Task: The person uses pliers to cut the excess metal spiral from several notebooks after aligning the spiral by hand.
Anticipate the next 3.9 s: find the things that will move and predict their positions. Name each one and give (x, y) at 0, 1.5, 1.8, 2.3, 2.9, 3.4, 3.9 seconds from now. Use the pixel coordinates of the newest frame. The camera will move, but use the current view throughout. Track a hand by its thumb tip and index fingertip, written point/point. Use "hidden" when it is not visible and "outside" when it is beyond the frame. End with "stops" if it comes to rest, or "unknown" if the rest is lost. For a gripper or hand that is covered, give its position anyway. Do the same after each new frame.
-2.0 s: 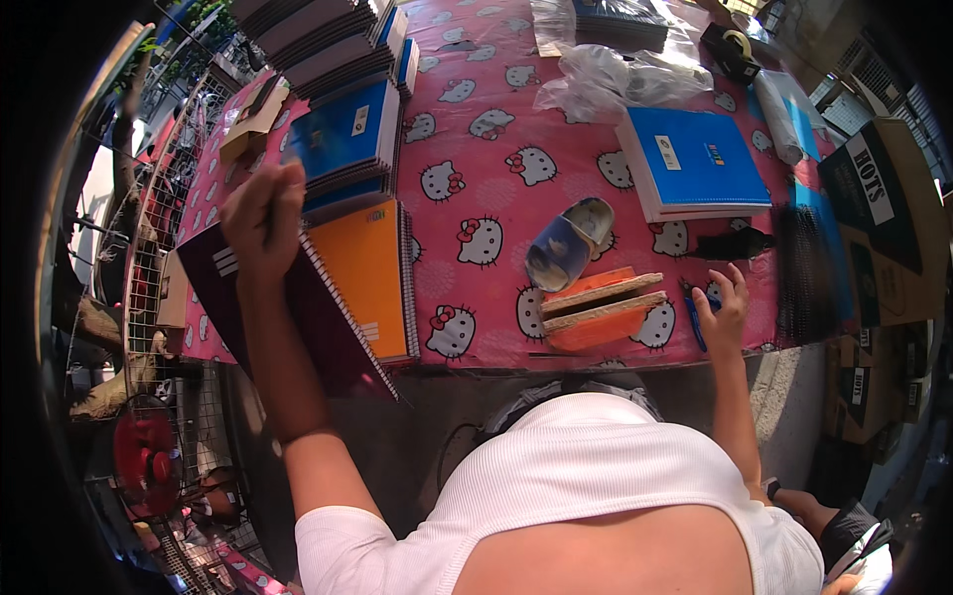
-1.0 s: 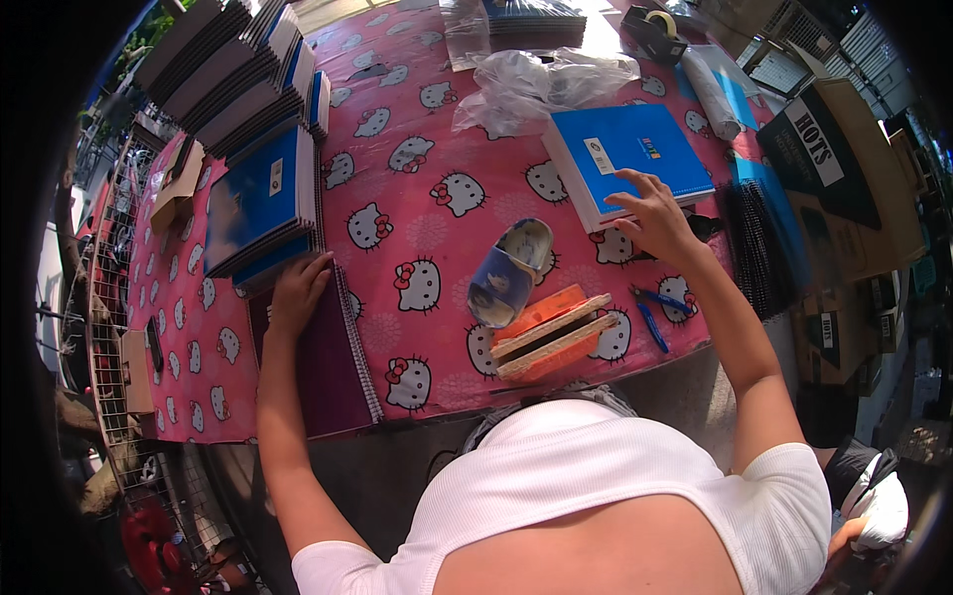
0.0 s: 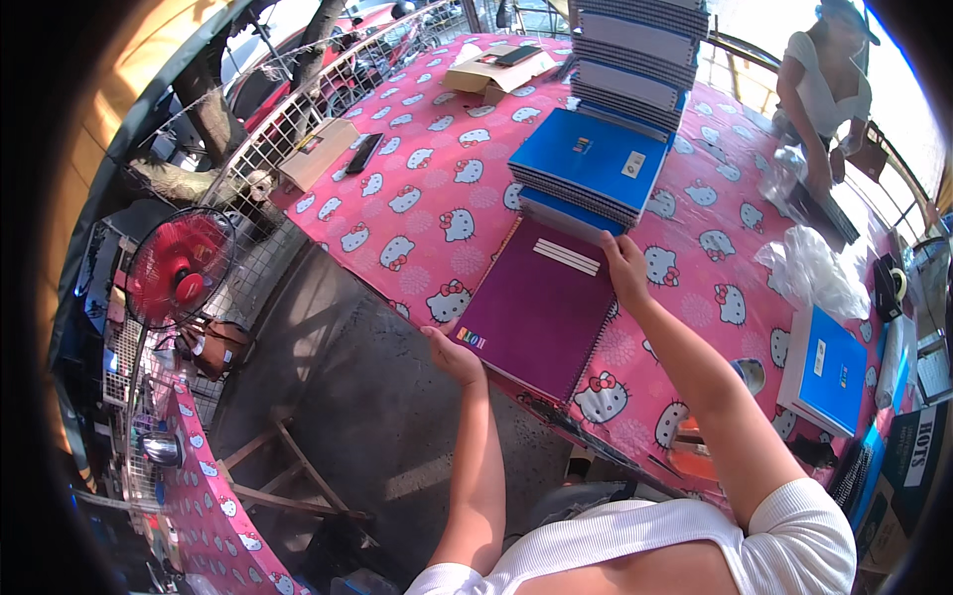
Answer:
purple spiral notebook: (539, 308) (730, 400) stops
light blue notebook: (831, 369) (832, 374) (830, 373) (857, 365) (795, 437) (752, 432) (717, 429)
orange wooden slotted holder: (694, 446) (750, 459) (761, 465) (799, 493) stops
left hand: (417, 328)/(452, 317) (731, 452)/(748, 429) (727, 452)/(746, 428) (810, 409)/(822, 348) (766, 432)/(765, 411) (700, 410)/(694, 388) (785, 472)/(829, 431)
right hand: (603, 232)/(604, 246) (789, 405)/(788, 386) (791, 397)/(788, 385) (871, 354)/(880, 335) (799, 457)/(823, 436) (778, 450)/(788, 441) (733, 468)/(753, 453)

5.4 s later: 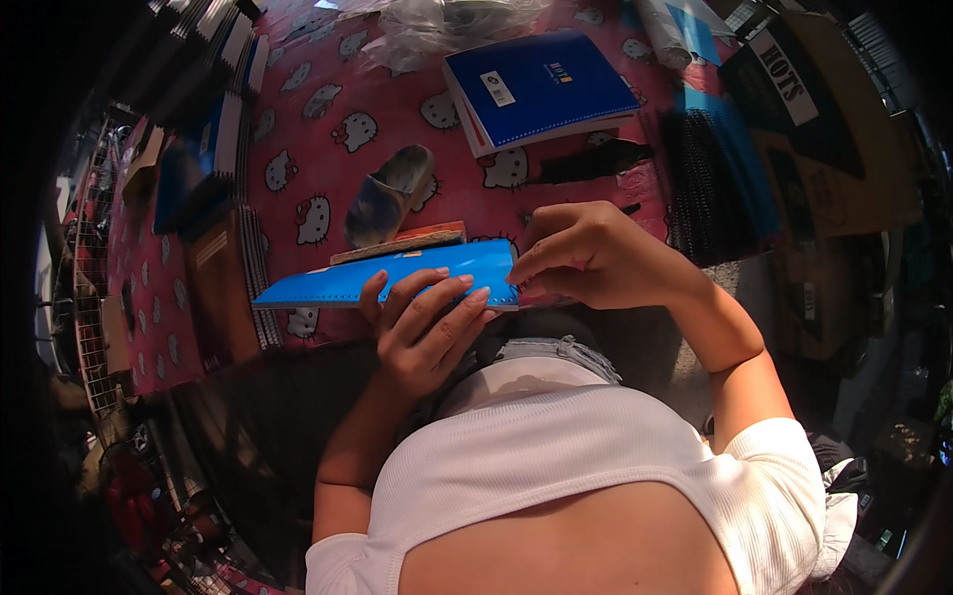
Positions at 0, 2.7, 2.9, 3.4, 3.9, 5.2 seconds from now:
light blue notebook: (395, 278) (370, 254) (367, 251) (410, 236) (412, 248) (408, 240)
blue and white slipper: (389, 195) (542, 170) (505, 176) (446, 166) (437, 148) (327, 202)
black spiral coil: (521, 280) (587, 220) (566, 226) (537, 188) (563, 194) (474, 187)
left hand: (484, 317)/(482, 297) (475, 233)/(456, 226) (468, 238)/(436, 219) (416, 243)/(382, 224) (395, 249)/(351, 241) (298, 272)/(265, 260)
right hand: (540, 289)/(520, 280) (545, 210)/(507, 164) (520, 201)/(494, 158) (509, 197)/(466, 160) (461, 192)/(427, 161) (385, 179)/(352, 164)

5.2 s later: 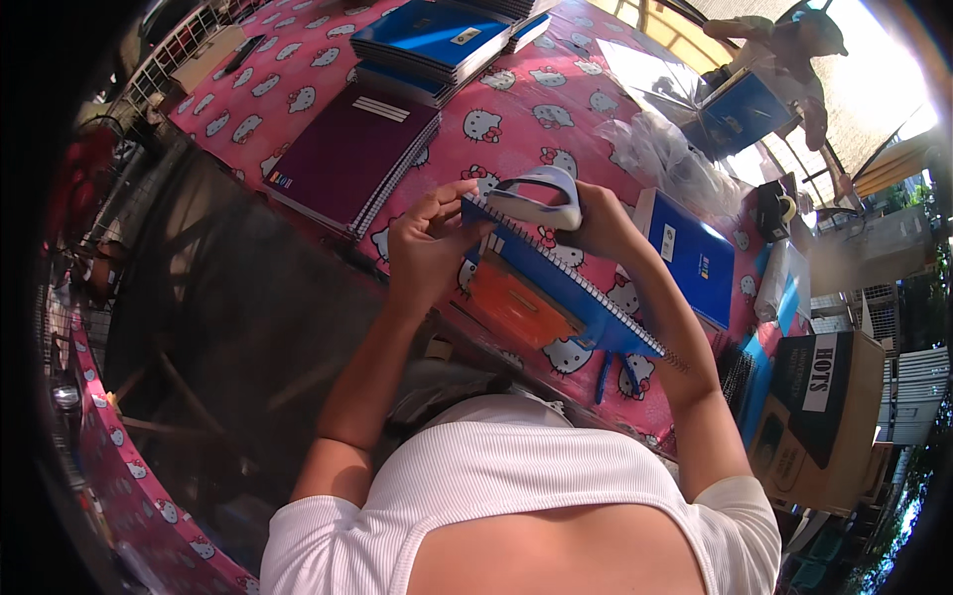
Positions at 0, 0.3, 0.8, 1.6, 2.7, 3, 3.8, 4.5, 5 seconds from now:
light blue notebook: (554, 283) (559, 279) (550, 278) (617, 287) (345, 145) stops
dark blue notebook: (692, 260) (692, 260) (692, 260) (692, 260) (692, 260) (692, 260) (696, 258) (713, 216) (634, 279)
blue and white slipper: (533, 199) (558, 214) (554, 233) stops
blue-handled pliers: (615, 373) (615, 373) (623, 382) (674, 336) (634, 373) stops
orange wooden slotted holder: (521, 303) (521, 303) (521, 303) (521, 303) (521, 303) (521, 303) (552, 296) (570, 303) (570, 303)
black spiral coil: (578, 280) (585, 271) (561, 260) (615, 262) (385, 172) (385, 172) (385, 172) (385, 172) hidden
left hand: (490, 223)/(474, 185) (485, 206)/(487, 182) (498, 187)/(495, 180) (636, 277)/(638, 263) (259, 155)/(252, 164) (248, 166)/(248, 162) (552, 281)/(557, 266) (627, 236)/(635, 192) (560, 217)/(565, 181)
right hand: (568, 227)/(559, 192) (579, 257)/(591, 212) (594, 398)/(641, 382) (640, 357)/(685, 313) (648, 304)/(658, 293) (627, 286)/(626, 262) (642, 279)/(636, 259) (694, 235)/(701, 208) (648, 323)/(666, 305)

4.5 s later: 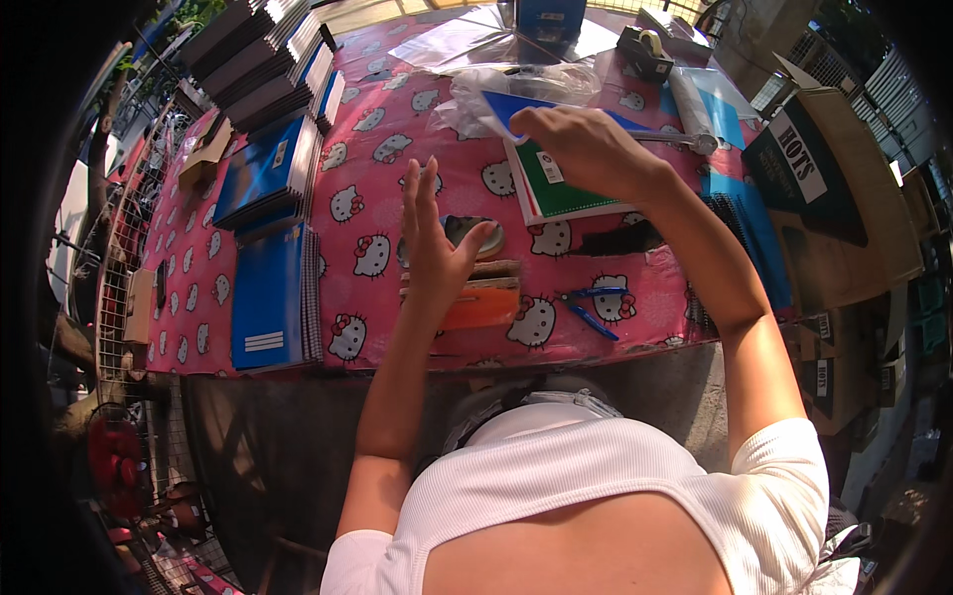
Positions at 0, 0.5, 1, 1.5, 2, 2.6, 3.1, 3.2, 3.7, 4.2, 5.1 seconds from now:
dark blue notebook: (543, 119) (499, 239) (471, 237) (459, 268) (462, 271) (475, 253) (469, 271) (479, 279) (469, 277) (438, 265) (433, 269)
black spiral coil: hidden hidden hidden hidden hidden (703, 241) (602, 273) (601, 289) (590, 302) (596, 241) (603, 246)
left hand: (474, 207)/(447, 170) (386, 254)/(367, 226) (361, 264)/(338, 233) (405, 289)/(367, 260) (332, 266)/(349, 255) (529, 252)/(521, 199) (537, 283)/(533, 265) (540, 311)/(539, 291) (544, 316)/(536, 296) (543, 256)/(536, 235) (547, 258)/(546, 233)
right hand: (541, 150)/(521, 125) (574, 253)/(578, 224) (561, 262)/(564, 237) (530, 290)/(540, 248) (536, 284)/(549, 256) (678, 220)/(685, 213) (594, 273)/(578, 243) (590, 295)/(574, 272) (587, 304)/(576, 296) (576, 248)/(575, 227) (585, 255)/(589, 233)

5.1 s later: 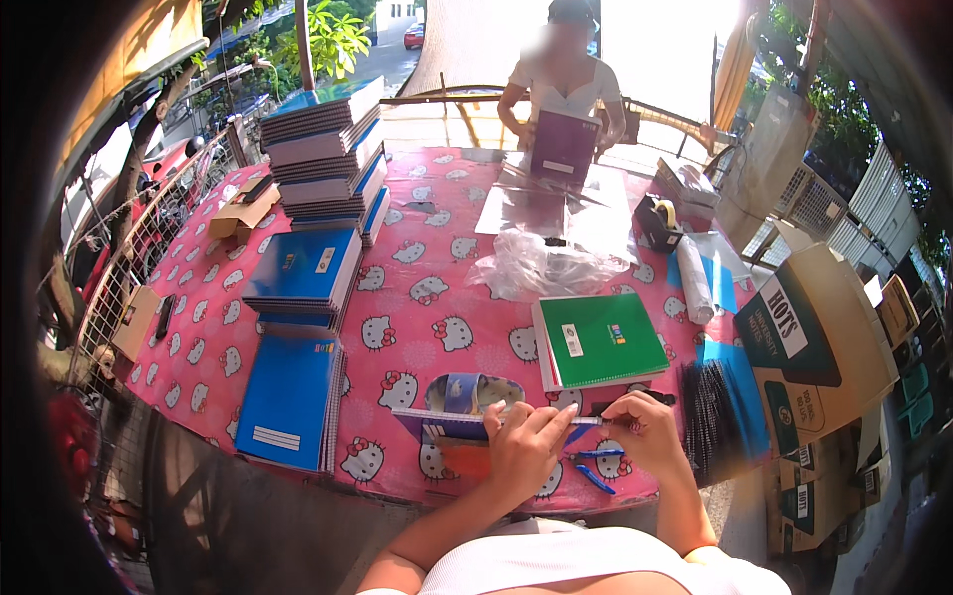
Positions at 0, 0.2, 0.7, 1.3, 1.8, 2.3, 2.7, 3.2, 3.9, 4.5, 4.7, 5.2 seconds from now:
dark blue notebook: (476, 428) (480, 425) (491, 428) (488, 438) (490, 430) (497, 434) (504, 435) (505, 430) (507, 429) (506, 436) (503, 434) (496, 434)
blue and white slipper: (474, 394) (474, 394) (474, 394) (462, 382) (625, 378) (578, 384) (598, 373) (570, 367) (553, 362) (502, 366) (483, 370) (469, 357)
black spiral coil: (618, 421) (616, 419) (635, 429) (618, 445) (612, 420) (608, 419) (597, 421) (601, 427) (558, 411) (533, 407) (538, 397) (524, 416)
left hand: (572, 429)/(574, 410) (566, 427)/(569, 412) (561, 431)/(566, 417) (558, 447)/(545, 427) (563, 426)/(548, 417) (560, 428)/(543, 409) (529, 427)/(505, 411) (500, 423)/(471, 408) (505, 424)/(468, 402) (467, 426)/(432, 411) (462, 421)/(432, 409) (421, 417)/(401, 396)
right hand: (602, 428)/(607, 410) (602, 442)/(602, 404) (604, 429)/(601, 415) (499, 414)/(497, 393) (617, 406)/(601, 374) (585, 408)/(567, 374) (593, 407)/(571, 374) (560, 405)/(542, 370) (546, 393)/(524, 363) (512, 395)/(486, 368) (519, 382)/(491, 360) (480, 388)/(454, 357)

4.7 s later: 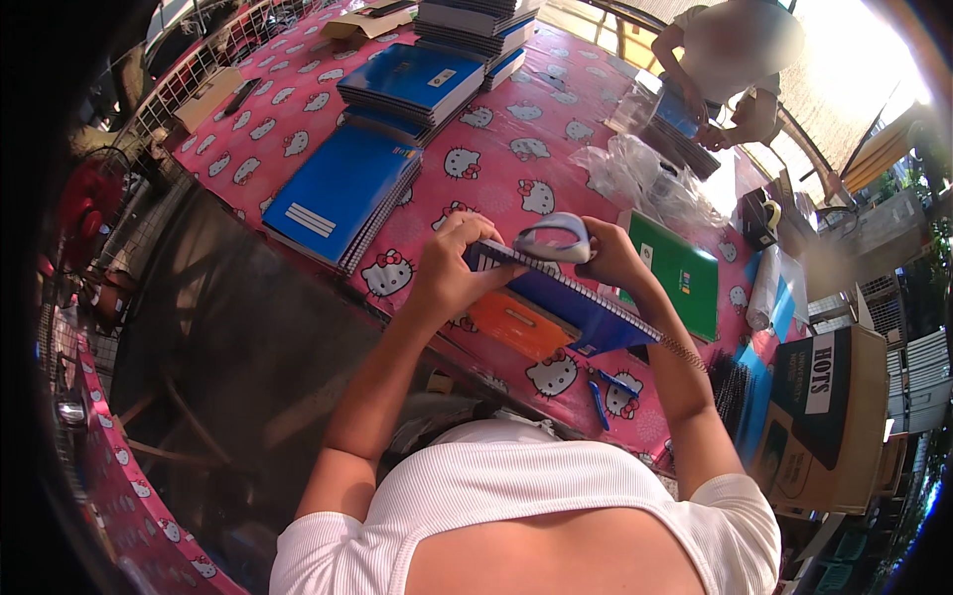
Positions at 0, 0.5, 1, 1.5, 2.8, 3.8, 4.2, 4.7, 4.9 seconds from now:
dark blue notebook: (554, 302) (545, 300) (540, 298) (588, 288) (326, 128) (357, 197) hidden hidden hidden
blue and white slipper: (555, 239) (556, 215) (562, 234) stops
blue-handled pliers: (603, 391) (603, 391) (603, 391) (607, 389) (593, 388) (619, 402) stops
black spiral coil: (593, 295) (577, 300) (566, 297) (612, 260) (363, 148) hidden hidden hidden hidden
left hand: (521, 268)/(497, 241) (478, 247)/(471, 215) (474, 236)/(476, 214) (556, 237)/(546, 223) (417, 42)/(405, 50) (379, 132)/(379, 125) (473, 173)/(484, 164) (466, 186)/(483, 172) (419, 162)/(434, 149)
right hand: (582, 270)/(567, 236) (550, 250)/(540, 208) (606, 328)/(618, 309) (588, 399)/(613, 372) (586, 384)/(599, 374) (602, 378)/(611, 377) (627, 294)/(631, 296) (530, 160)/(536, 164) (458, 141)/(465, 144)

